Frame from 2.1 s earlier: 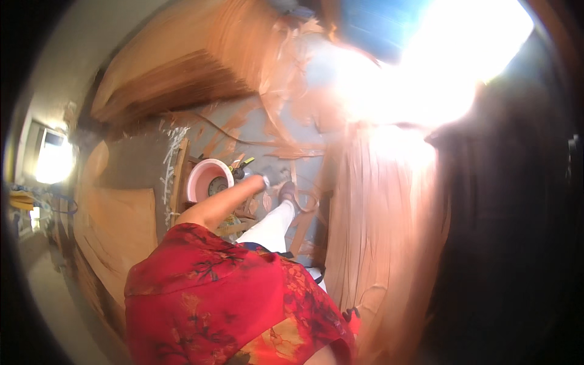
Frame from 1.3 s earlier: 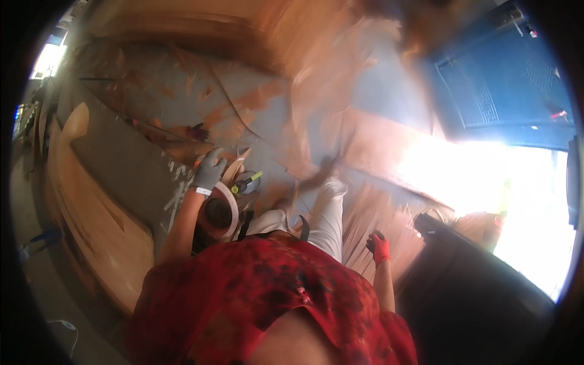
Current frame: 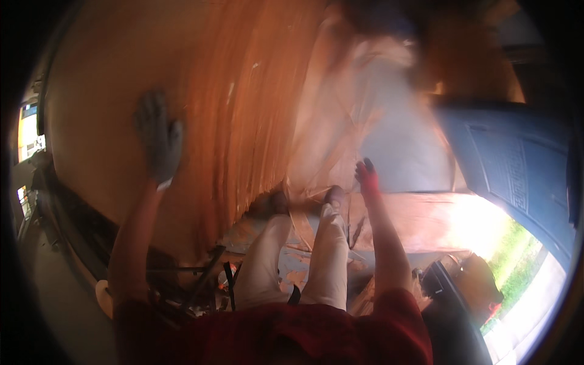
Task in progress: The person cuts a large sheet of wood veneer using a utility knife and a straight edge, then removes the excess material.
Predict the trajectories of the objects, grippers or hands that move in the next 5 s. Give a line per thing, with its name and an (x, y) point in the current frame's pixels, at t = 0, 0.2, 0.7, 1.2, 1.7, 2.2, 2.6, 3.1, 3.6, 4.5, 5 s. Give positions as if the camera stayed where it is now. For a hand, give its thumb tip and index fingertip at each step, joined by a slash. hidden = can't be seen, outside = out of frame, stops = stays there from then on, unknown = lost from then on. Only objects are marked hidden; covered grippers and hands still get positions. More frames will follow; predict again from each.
tapered veneer scrap strip: (315, 141) (315, 141) (300, 118) (308, 115) (324, 101) (344, 157) (409, 233) (449, 320) outside (206, 345) (217, 349)
left hand: (179, 119)/(161, 94) (158, 134)/(137, 117) unknown
right hand: (359, 162)/(363, 157) (314, 117)/(323, 112) (305, 94)/(308, 89) (315, 86)/(321, 83) (334, 107)/(335, 103) (362, 175)/(363, 168) (441, 262)/(446, 256) (479, 334)/(488, 324) outside (254, 324)/(252, 319) (239, 323)/(233, 317)

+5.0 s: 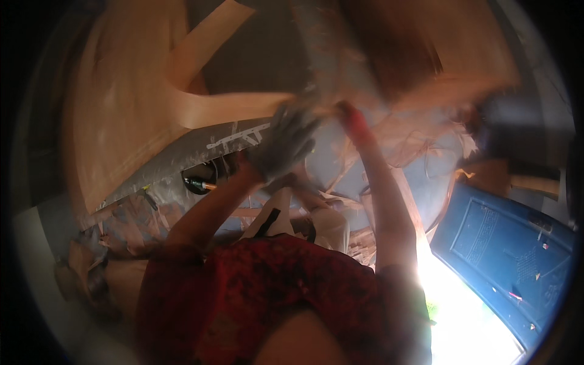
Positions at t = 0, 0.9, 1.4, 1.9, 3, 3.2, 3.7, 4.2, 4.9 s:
tapered veneer scrap strip: (228, 108) (213, 97) (243, 117) (181, 251) (251, 214) stops
left hand: (312, 143)/(318, 117) (315, 123)/(311, 92) (212, 130)/(211, 125) (216, 280)/(214, 280) (244, 261)/(239, 257) (225, 221)/(219, 214) (257, 127)/(245, 120) (249, 129)/(244, 128) (347, 156)/(334, 154)
right hand: (334, 114)/(335, 105) (362, 155)/(378, 134) (380, 190)/(388, 174) (380, 178)/(378, 169) (364, 165)/(359, 155) (386, 170)/(381, 163) (425, 86)/(422, 81) (476, 103)/(477, 97) (506, 79)/(512, 76)

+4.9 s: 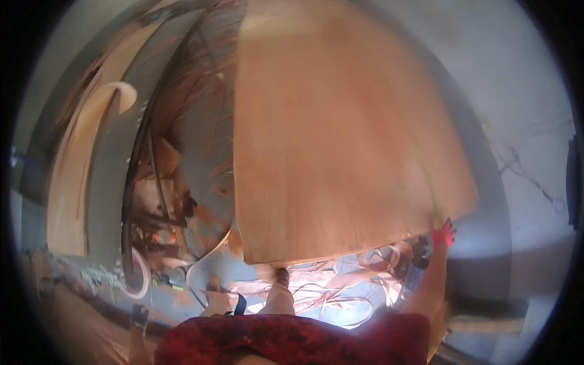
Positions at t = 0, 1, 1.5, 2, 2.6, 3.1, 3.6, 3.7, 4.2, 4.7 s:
long thin yellowish straight-edge stick: (422, 169) (205, 193) (84, 215) (61, 226) (50, 217) (43, 211) (43, 211) (43, 211) (52, 205) (62, 201)
narrow veneer sheet with curled end: (87, 132) (87, 132) (87, 132) (87, 132) (87, 132) (87, 132) (74, 169) (66, 181) (65, 201) (57, 203)
left hand: (151, 306)/(146, 301) (168, 348)/(169, 346) (154, 363)/(156, 361) (100, 324)/(99, 320) (66, 267)/(67, 262) (58, 239)/(58, 232) (55, 223)/(58, 218) (54, 214)/(61, 213) (56, 224)/(59, 218) (55, 241)/(57, 238)
right hand: (437, 230)/(453, 220) (226, 242)/(228, 246) (99, 259)/(102, 261) (77, 251)/(80, 254) (69, 238)/(70, 239) (80, 222)/(84, 215) (62, 206)/(66, 196) (55, 217)/(58, 210) (70, 233)/(74, 229) (65, 212)/(71, 202)

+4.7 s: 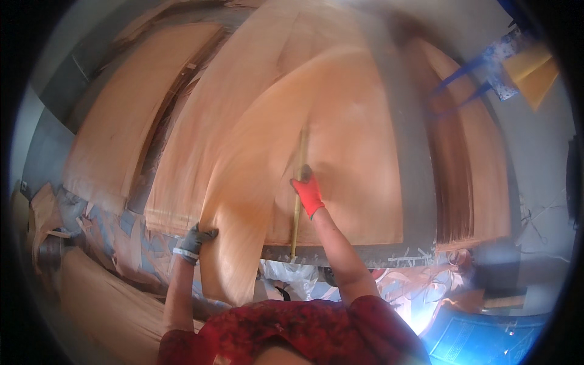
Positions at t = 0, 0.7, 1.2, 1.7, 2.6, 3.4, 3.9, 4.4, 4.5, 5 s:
long thin yellowish straight-edge stick: (302, 160) (302, 156) (302, 156) (302, 156) (299, 175) (302, 211) (307, 258) (322, 249) (326, 250) (338, 250)
narrow veneer sheet with curled end: (251, 155) (242, 130) stops
wide veneer sheet: (347, 146) (347, 146) (347, 146) (351, 160) (345, 159) (353, 142) (313, 143) (273, 160) (270, 162) (264, 139)
left hand: (217, 231)/(216, 223) (206, 215)/(208, 209) (210, 182)/(211, 180) (251, 182)/(246, 170) (364, 189)/(359, 188) (318, 154)/(315, 152) (242, 164)/(245, 160) (216, 186)/(213, 178) (202, 211)/(193, 191) (196, 209)/(204, 195)
right hand: (294, 181)/(308, 167) (342, 245)/(354, 232) (374, 234)/(393, 226) (369, 227)/(384, 220) (300, 241)/(305, 231) (295, 246)/(291, 247) (314, 241)/(327, 231) (308, 214)/(308, 213) (310, 211)/(310, 211) (321, 205)/(321, 210)

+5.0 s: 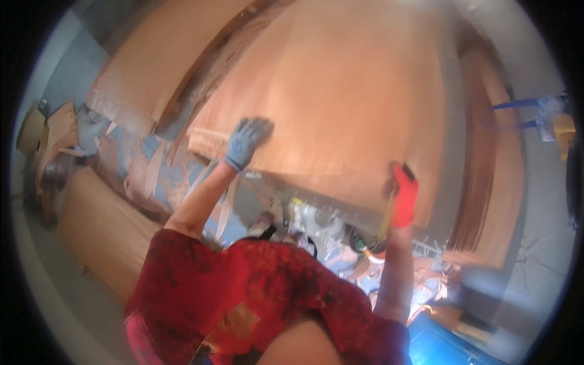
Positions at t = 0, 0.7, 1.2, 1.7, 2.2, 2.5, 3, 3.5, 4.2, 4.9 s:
long thin yellowish straight-edge stick: (387, 214) (382, 216) (377, 251) (392, 254) (413, 258) (419, 279) (432, 275) (436, 274) (449, 264) (447, 263)
wide veneer sheet: (347, 91) (373, 88) (385, 105) (401, 120) (417, 134) (427, 148) (438, 150) (443, 157) (452, 175) (445, 179)
left hand: (259, 137)/(272, 125) (281, 135)/(291, 124) (288, 159)/(300, 147) (316, 168)/(329, 158) (364, 186)/(375, 176) (383, 213)/(394, 201) (409, 211)/(419, 202) (405, 223)/(415, 215) (423, 233)/(431, 226) (417, 235)/(423, 228)
right hand: (398, 165)/(396, 169) (403, 178)/(399, 173) (399, 213)/(397, 204) (410, 221)/(408, 213) (431, 231)/(429, 223) (435, 253)/(433, 243) (451, 249)/(450, 242) (454, 247)/(453, 241) (463, 242)/(461, 240) (468, 244)/(458, 239)

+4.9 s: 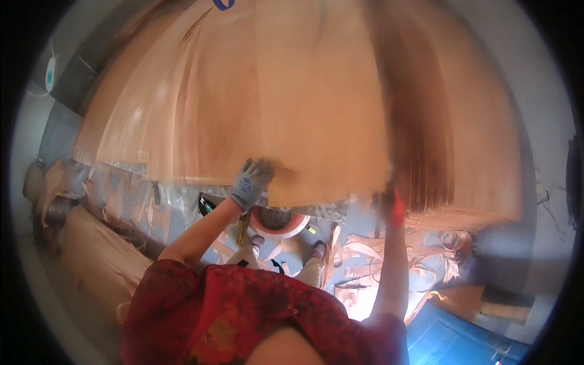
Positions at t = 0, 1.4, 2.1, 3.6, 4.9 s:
long thin yellowish straight-edge stick: (381, 224) (381, 207) (365, 206) (381, 132) (489, 148)
wide veneer sheet: (292, 100) (320, 103) (318, 106) (352, 97) (290, 106)
left hand: (268, 182)/(275, 171) (285, 171)/(279, 158) (318, 169)/(302, 147) (377, 169)/(378, 154) (197, 185)/(181, 191)
right hand: (399, 182)/(382, 180) (383, 218)/(390, 208) (368, 217)/(372, 209) (379, 211)/(377, 208) (393, 215)/(395, 205)

